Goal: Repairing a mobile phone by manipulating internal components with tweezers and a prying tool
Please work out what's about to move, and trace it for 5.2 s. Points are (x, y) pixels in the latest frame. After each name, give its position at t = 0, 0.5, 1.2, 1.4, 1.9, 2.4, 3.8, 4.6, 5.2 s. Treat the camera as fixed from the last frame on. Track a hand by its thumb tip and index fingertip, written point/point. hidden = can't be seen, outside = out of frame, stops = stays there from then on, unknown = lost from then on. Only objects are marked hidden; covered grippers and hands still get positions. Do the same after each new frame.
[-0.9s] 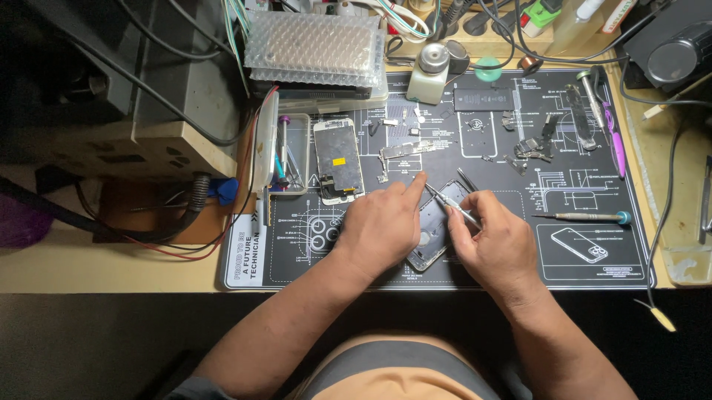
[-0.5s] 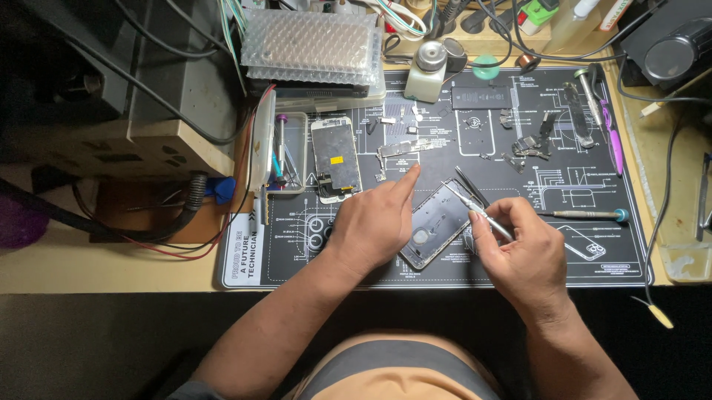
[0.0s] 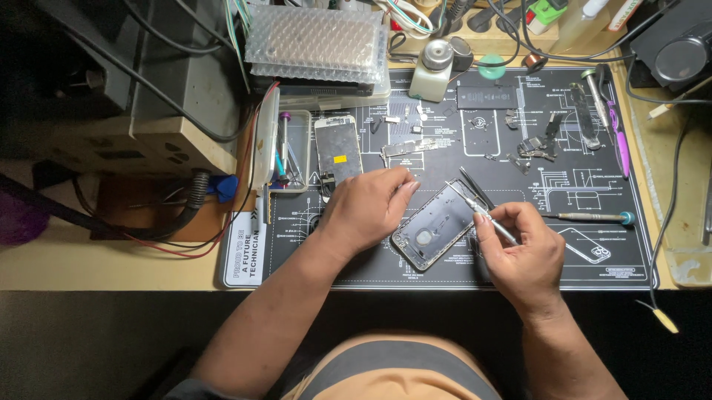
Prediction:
silver metal tweezers: (483, 213) (449, 255) (434, 244) stops
left hand: (411, 186)/(407, 191) (431, 268)/(402, 214) (427, 263)/(401, 214) (427, 262)/(400, 213) (427, 262)/(399, 213) stops
right hand: (482, 215)/(492, 222) (447, 260)/(456, 264) (441, 249)/(438, 240) (441, 250)/(439, 241) (441, 251)/(439, 243) (441, 250)/(439, 242) (436, 253)/(461, 269) (440, 256)/(461, 257) (447, 248)/(468, 268)

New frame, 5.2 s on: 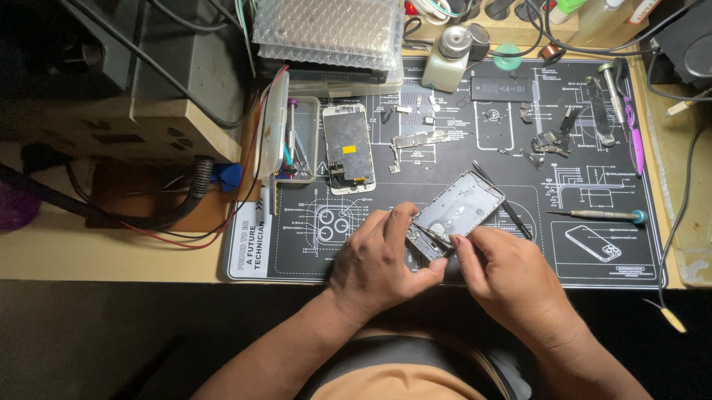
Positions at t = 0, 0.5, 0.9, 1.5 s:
silver metal tweezers: (444, 241) (474, 206) (469, 194) (472, 198)
gray phone back housing: (454, 216) (452, 227) stops
left hand: (439, 259)/(413, 213) (441, 270)/(423, 211) (426, 202)/(426, 168) (433, 191)/(438, 167)
right hand: (459, 243)/(479, 264) (479, 210)/(491, 224) (472, 197)/(483, 208) (473, 199)/(486, 209)

